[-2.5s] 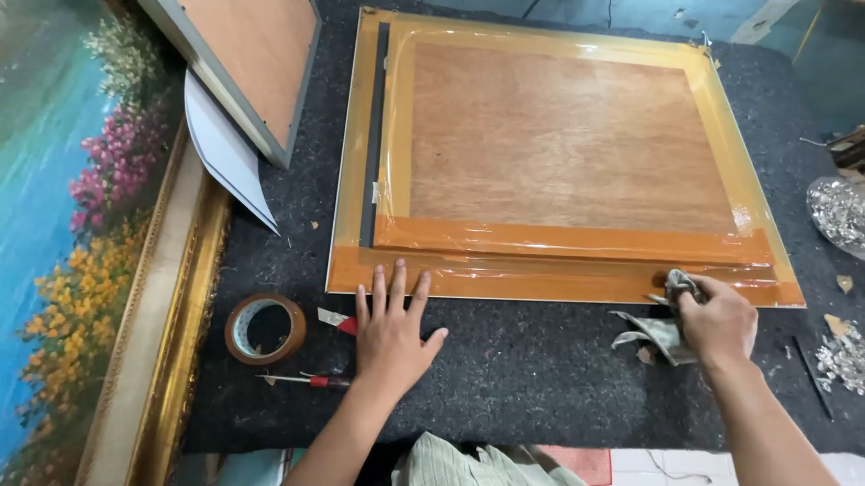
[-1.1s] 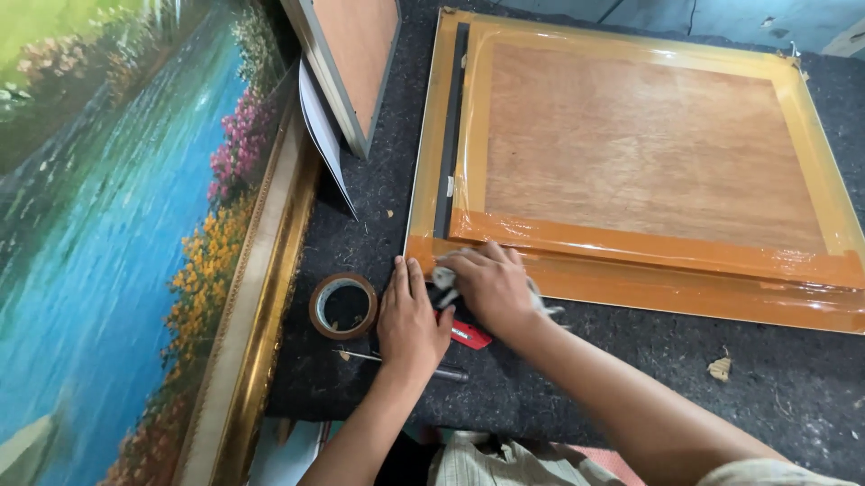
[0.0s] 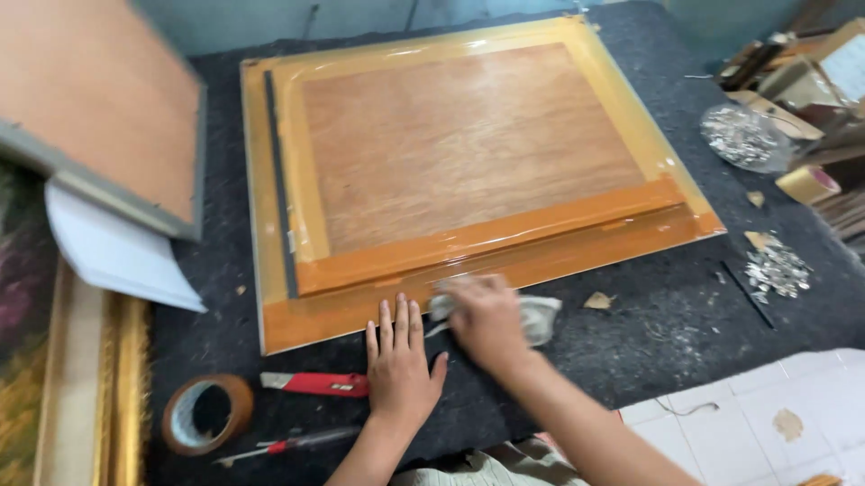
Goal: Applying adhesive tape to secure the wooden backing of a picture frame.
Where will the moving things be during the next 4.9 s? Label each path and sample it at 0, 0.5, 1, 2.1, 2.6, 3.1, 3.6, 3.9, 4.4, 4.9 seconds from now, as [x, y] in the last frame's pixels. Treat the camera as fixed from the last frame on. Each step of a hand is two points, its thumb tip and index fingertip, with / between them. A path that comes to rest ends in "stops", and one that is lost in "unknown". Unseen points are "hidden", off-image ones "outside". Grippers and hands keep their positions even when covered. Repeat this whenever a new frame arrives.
grey cloth rag: [524, 317] [665, 273] [643, 289] [680, 286] [668, 255] [670, 294] [674, 289] [707, 228] [693, 244] [652, 251]
left hand: [445, 355]/[414, 303] [490, 339]/[467, 288] [602, 309]/[596, 257] [610, 315]/[599, 258] [575, 319]/[568, 272] [574, 320]/[561, 272] [583, 318]/[585, 264] [623, 301]/[630, 251] [624, 300]/[634, 248] [576, 308]/[586, 267]
right hand: [463, 312]/[438, 289] [685, 238]/[670, 222] [657, 243]/[643, 229] [600, 262]/[591, 249] [686, 240]/[665, 229] [591, 276]/[577, 258] [604, 290]/[597, 252] [719, 241]/[717, 209] [702, 260]/[709, 226] [657, 268]/[652, 235]

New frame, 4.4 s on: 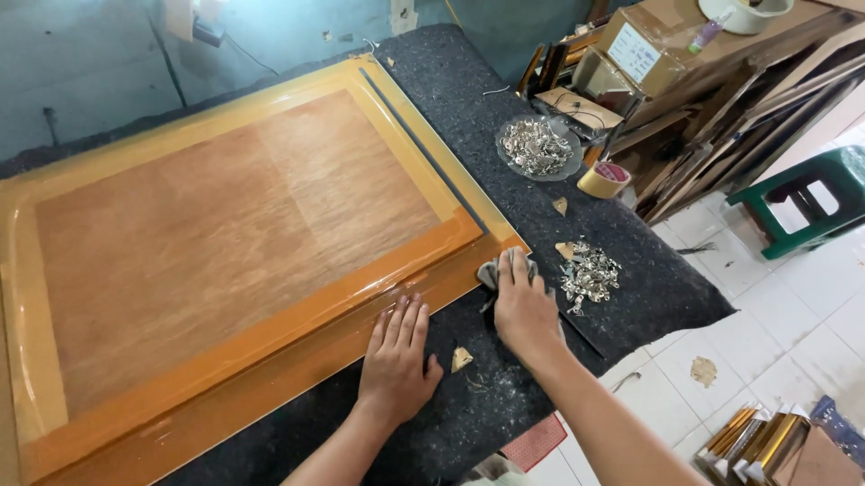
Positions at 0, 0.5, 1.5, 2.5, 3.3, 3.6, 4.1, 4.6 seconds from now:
grey cloth rag: [495, 277] [458, 295] [440, 330] [431, 340] [300, 396] [280, 412] outside [258, 448]
left hand: [434, 359]/[426, 304] [380, 386]/[376, 341] outside [283, 452]/[245, 416] [203, 481]/[142, 453] outside outside outside
right hand: [504, 293]/[507, 254] [466, 312]/[454, 277] [445, 325]/[443, 287] [438, 321]/[430, 286] [318, 404]/[274, 363] [298, 421]/[251, 388] outside [270, 448]/[241, 452]

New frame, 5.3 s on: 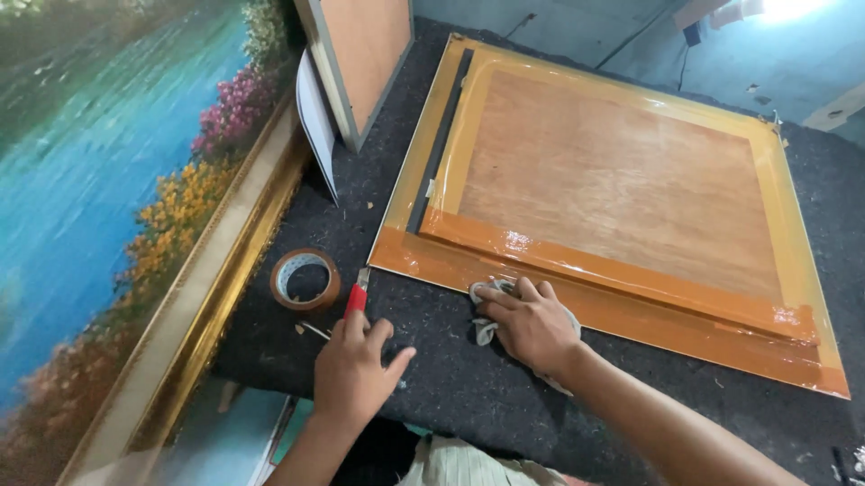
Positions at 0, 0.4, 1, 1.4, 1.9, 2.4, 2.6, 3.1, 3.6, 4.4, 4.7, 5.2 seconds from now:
grey cloth rag: [491, 311] [459, 305] [446, 296] [418, 293] [370, 267] [375, 267] [374, 267] [396, 289] [422, 294] [417, 289] [596, 363] [608, 369]
red utility knife: [357, 300] [349, 322] [349, 322] [349, 322] [337, 297] [299, 253] [284, 243] [273, 261] stops
screwdriver with red and clear handle: [322, 335] [321, 333] [345, 348] [352, 264] [346, 260] [346, 260] [346, 260] [325, 251] [333, 256] stops
left hand: [410, 354]/[384, 341] [411, 386]/[390, 369] [360, 423]/[371, 436] [365, 333]/[352, 312] [337, 320]/[333, 319] [291, 283]/[298, 267] [287, 276]/[282, 255] [369, 302]/[344, 267] [382, 301]/[396, 255] [391, 288]/[400, 236] [415, 308]/[423, 259] [516, 340]/[526, 292]
right hand: [496, 328]/[479, 311] [463, 319]/[447, 299] [457, 305]/[438, 294] [440, 313]/[415, 264] [387, 281]/[368, 235] [392, 285]/[373, 238] [392, 284]/[372, 237] [413, 299]/[389, 249] [431, 312]/[419, 255] [416, 295]/[404, 242] [614, 335]/[614, 299] [538, 340]/[534, 294]

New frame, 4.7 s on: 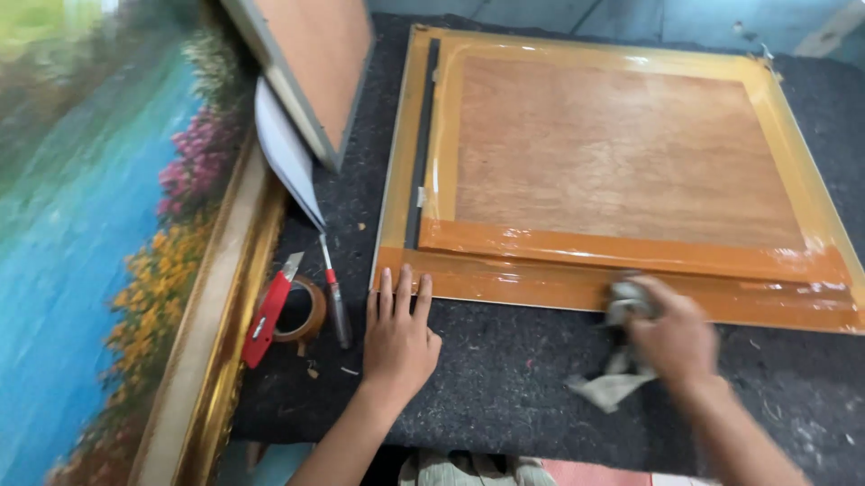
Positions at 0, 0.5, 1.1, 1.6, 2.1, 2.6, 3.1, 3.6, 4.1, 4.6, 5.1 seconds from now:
grey cloth rag: [622, 348] [637, 355] [802, 350] [718, 338] [599, 333] [630, 326] [510, 320] [469, 313] [436, 314] [452, 320] [484, 318]
left hand: [427, 328]/[426, 276] [537, 341]/[539, 291] [642, 352]/[639, 302] [545, 323]/[545, 285] [512, 335]/[496, 276] [512, 337]/[497, 279] [484, 335]/[479, 280] [426, 314]/[396, 270] [417, 327]/[393, 276] [426, 329]/[418, 284] [444, 334]/[448, 292]
right hand: [636, 317]/[629, 280] [559, 336]/[547, 290] [830, 339]/[829, 315] [676, 346]/[662, 297] [527, 336]/[513, 285] [637, 342]/[633, 291] [500, 338]/[490, 280] [481, 334]/[465, 277] [456, 341]/[425, 294] [472, 340]/[442, 296] [500, 341]/[477, 293]

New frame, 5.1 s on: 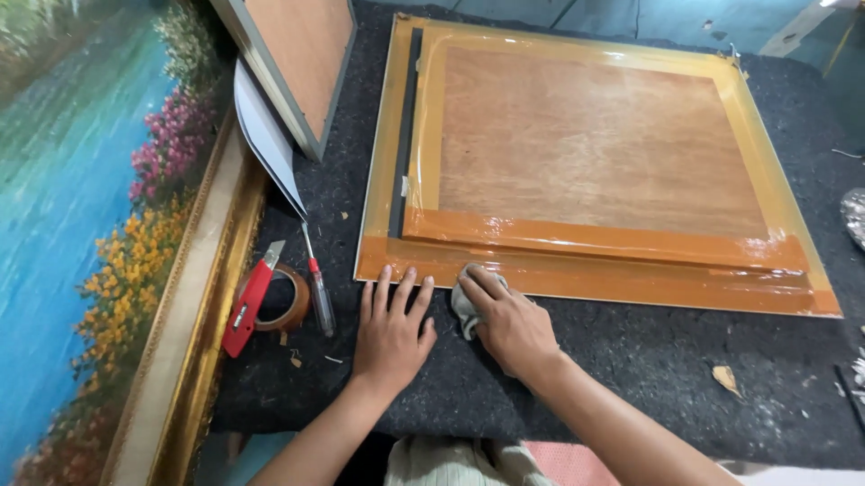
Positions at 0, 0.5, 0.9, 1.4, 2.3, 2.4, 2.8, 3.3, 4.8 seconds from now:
grey cloth rag: [468, 305] [465, 307] [508, 311] [499, 307] [497, 308] [493, 309] [419, 301] [466, 300] [657, 353]
left hand: [428, 321]/[432, 280] [430, 322]/[440, 281] [433, 320]/[454, 282] [439, 287]/[458, 278] [433, 301]/[459, 278] [435, 305]/[457, 284] [375, 281]/[353, 248] [369, 279]/[354, 253] [646, 352]/[641, 286]
right hand: [483, 327]/[461, 280] [486, 320]/[457, 282] [520, 321]/[500, 281] [509, 321]/[495, 279] [504, 324]/[495, 278] [500, 325]/[491, 277] [429, 320]/[406, 272] [471, 313]/[448, 266] [699, 335]/[725, 288]

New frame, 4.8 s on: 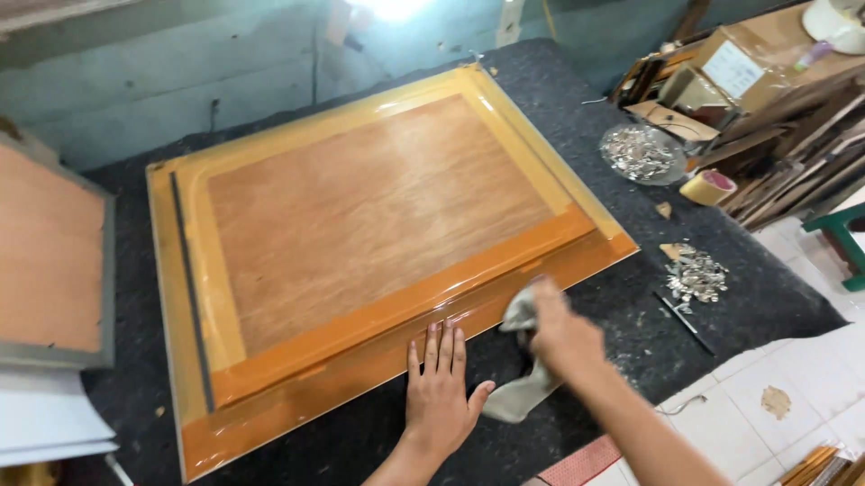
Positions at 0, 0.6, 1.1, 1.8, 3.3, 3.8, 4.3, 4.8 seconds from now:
picture frame with taped wooden backing: [376, 232] [376, 232] [376, 232] [388, 219] [261, 193] outside outside outside
grey cloth rag: [524, 358] [599, 309] [542, 332] [506, 367] hidden hidden hidden hidden
left hand: [494, 382]/[460, 328] [558, 347]/[531, 290] [492, 335]/[498, 334] [228, 380]/[195, 383] outside unknown
right hand: [534, 336]/[538, 281] [616, 265]/[629, 226] [518, 360]/[495, 309] [548, 233]/[558, 210] unknown

